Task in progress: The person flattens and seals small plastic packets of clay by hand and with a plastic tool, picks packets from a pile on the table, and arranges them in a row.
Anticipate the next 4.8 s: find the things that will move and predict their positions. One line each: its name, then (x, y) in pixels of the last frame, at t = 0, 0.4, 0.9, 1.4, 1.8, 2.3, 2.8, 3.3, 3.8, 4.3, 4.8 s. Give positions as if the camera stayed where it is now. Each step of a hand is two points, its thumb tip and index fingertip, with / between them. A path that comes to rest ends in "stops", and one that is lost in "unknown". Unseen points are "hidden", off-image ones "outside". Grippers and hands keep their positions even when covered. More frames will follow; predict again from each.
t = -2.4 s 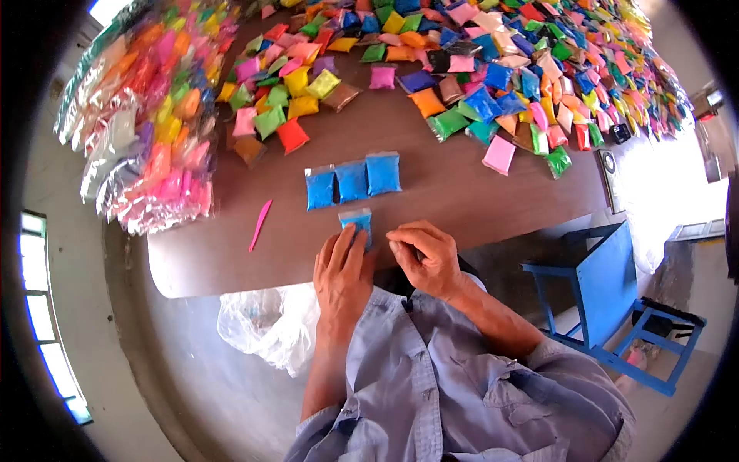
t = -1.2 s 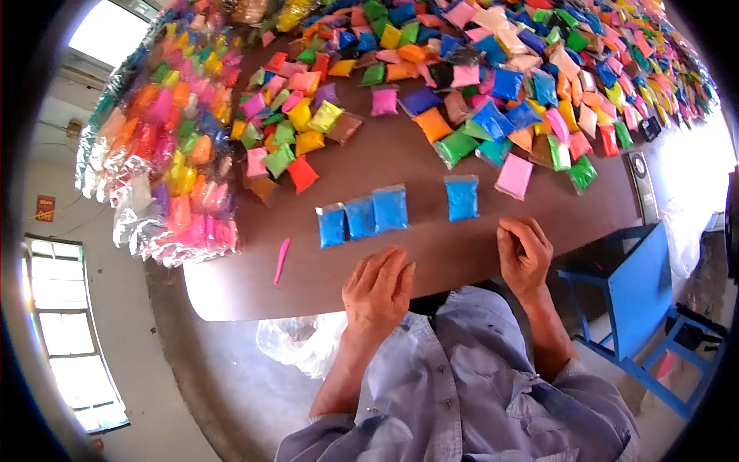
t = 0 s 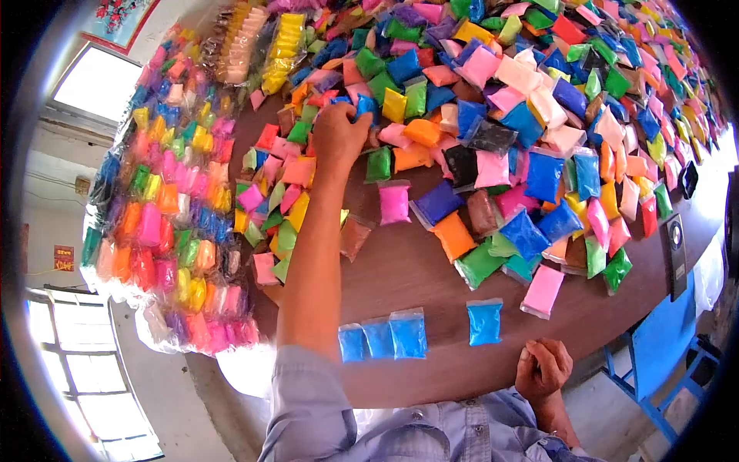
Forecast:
small blue clay packet: (366, 110) (320, 242) (385, 395) (387, 398) (389, 401) (394, 411) (359, 371) (372, 351) (373, 357) (373, 357) (341, 367)
left hand: (368, 114)/(352, 116) (313, 255)/(311, 250) (386, 402)/(386, 399) (377, 398)/(383, 390) (377, 396)/(383, 391) (380, 401)/(384, 394) (361, 382)/(359, 368) (366, 358)/(358, 345) (357, 374)/(349, 363) (375, 375)/(363, 365) (339, 381)/(331, 367)
right hand: (529, 349)/(531, 344) (529, 349)/(530, 347) (394, 404)/(394, 388) (391, 399)/(391, 386) (393, 398)/(393, 393) (389, 401)/(392, 397) (399, 391)/(396, 381) (402, 395)/(400, 387) (403, 398)/(400, 391) stops

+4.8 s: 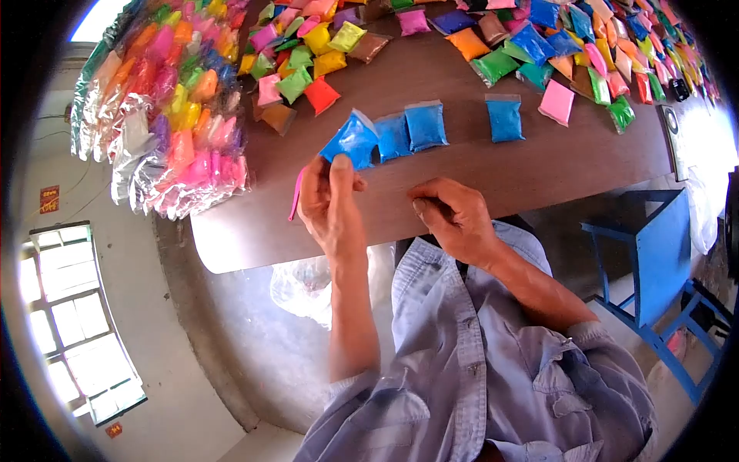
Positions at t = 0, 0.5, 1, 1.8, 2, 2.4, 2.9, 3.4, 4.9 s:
small blue clay packet: (351, 141) (371, 162) (378, 187) (377, 201) (395, 212) (550, 116) (585, 72) (608, 49) (519, 99)
left hand: (346, 160)/(337, 148) (361, 181)/(353, 169) (376, 206)/(375, 205) (377, 227)/(368, 220) (388, 241)/(381, 240) (449, 216)/(443, 210) (437, 203)/(433, 199) stops
right hand: (420, 205)/(414, 199) (417, 204)/(413, 195) (408, 207)/(409, 193) (423, 234)/(420, 222) (428, 234)/(432, 225) (568, 131)/(559, 127) (593, 81)/(590, 80) (617, 58)/(616, 55) (537, 109)/(535, 106)

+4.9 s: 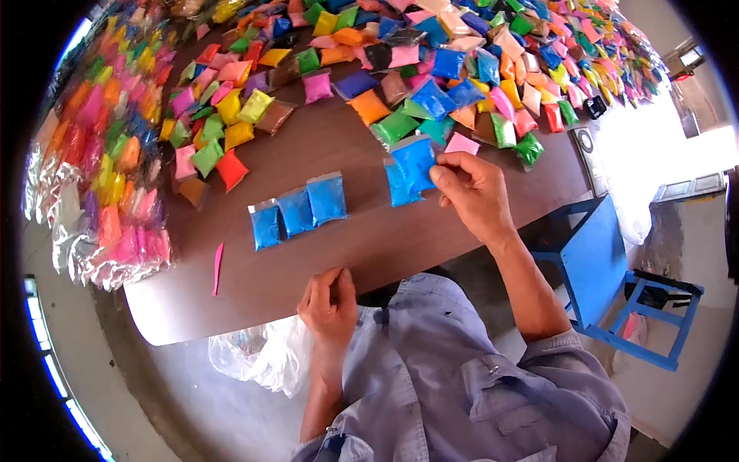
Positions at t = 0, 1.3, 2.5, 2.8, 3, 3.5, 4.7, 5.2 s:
small blue clay packet: (416, 163) (377, 176) (349, 264) (344, 265) (338, 268) (342, 275) (338, 269) (339, 263)
left hand: (342, 272)/(339, 269) (343, 277)/(340, 275) (354, 283)/(348, 278) (347, 280)/(341, 283) (341, 280)/(336, 284) (334, 274)/(332, 287) (338, 277)/(336, 267) (339, 277)/(333, 263)
right hand: (433, 171)/(433, 166) (393, 182)/(395, 171) (358, 273)/(356, 261) (351, 272)/(349, 262) (345, 272)/(339, 262) stops

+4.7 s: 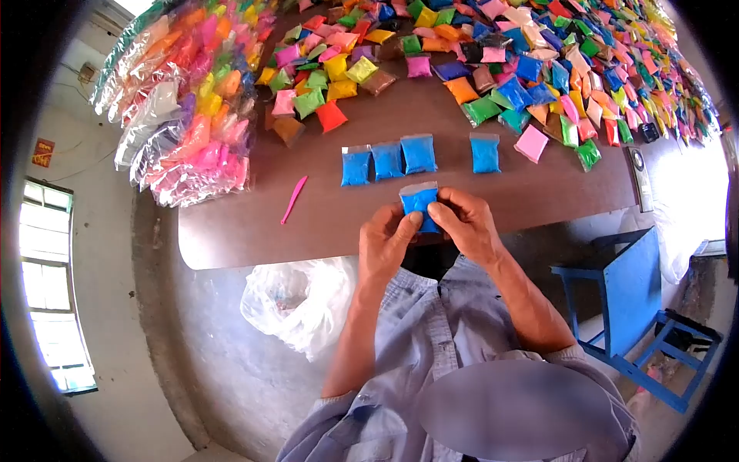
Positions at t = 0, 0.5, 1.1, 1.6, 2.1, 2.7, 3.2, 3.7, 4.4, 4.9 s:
small blue clay packet: (420, 208) (421, 205) (423, 211) (514, 142) (546, 87) (542, 83) (514, 93) (443, 144) (450, 145) (455, 147)
right hand: (432, 208)/(425, 209) (431, 211)/(425, 204) (430, 216)/(427, 209) (521, 140)/(518, 142) (557, 83)/(558, 83) (553, 77)/(557, 74) (530, 83)/(529, 79) (452, 130)/(454, 130) (460, 132)/(461, 131) (464, 135)/(467, 134)

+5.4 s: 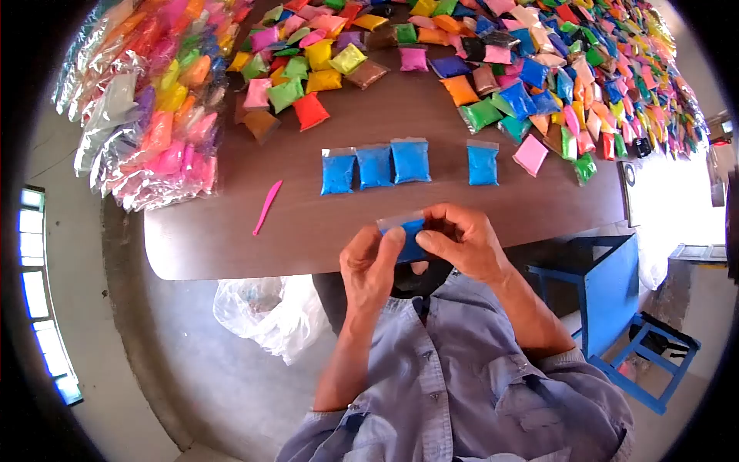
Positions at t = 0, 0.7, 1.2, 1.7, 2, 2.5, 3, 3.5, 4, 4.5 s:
small blue clay packet: (404, 238) (419, 235) (418, 228) (426, 224) (422, 225) (423, 228) (418, 240) (415, 243) (420, 232) (420, 223)
left hand: (402, 231)/(406, 226) (411, 242)/(406, 240) (412, 243)/(408, 232) (413, 246)/(407, 234) (419, 250)/(409, 231) (415, 246)/(412, 227) (409, 238)/(408, 231) (408, 234)/(409, 228) (413, 234)/(412, 223) (417, 236)/(412, 223)
right hand: (421, 237)/(417, 225) (430, 230)/(424, 225) (428, 230)/(419, 218) (431, 222)/(429, 224) (432, 221)/(430, 224) (431, 227)/(425, 212) (422, 236)/(420, 226) (424, 238)/(422, 225) (427, 232)/(426, 215) (426, 230)/(428, 210)

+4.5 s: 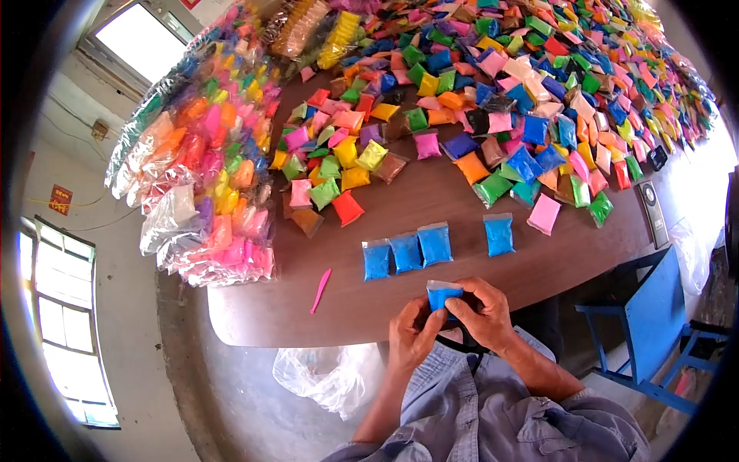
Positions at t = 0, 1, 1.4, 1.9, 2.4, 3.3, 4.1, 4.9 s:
small blue clay packet: (445, 298) (441, 298) (444, 306) (440, 312) (445, 301) (444, 290) (442, 300) (444, 304)
left hand: (442, 309)/(439, 298) (436, 309)/(437, 298) (437, 311)/(439, 300) (436, 306)/(436, 303) (441, 308)/(441, 304) (440, 305)/(438, 296) (433, 307)/(432, 299) (415, 300)/(425, 293)

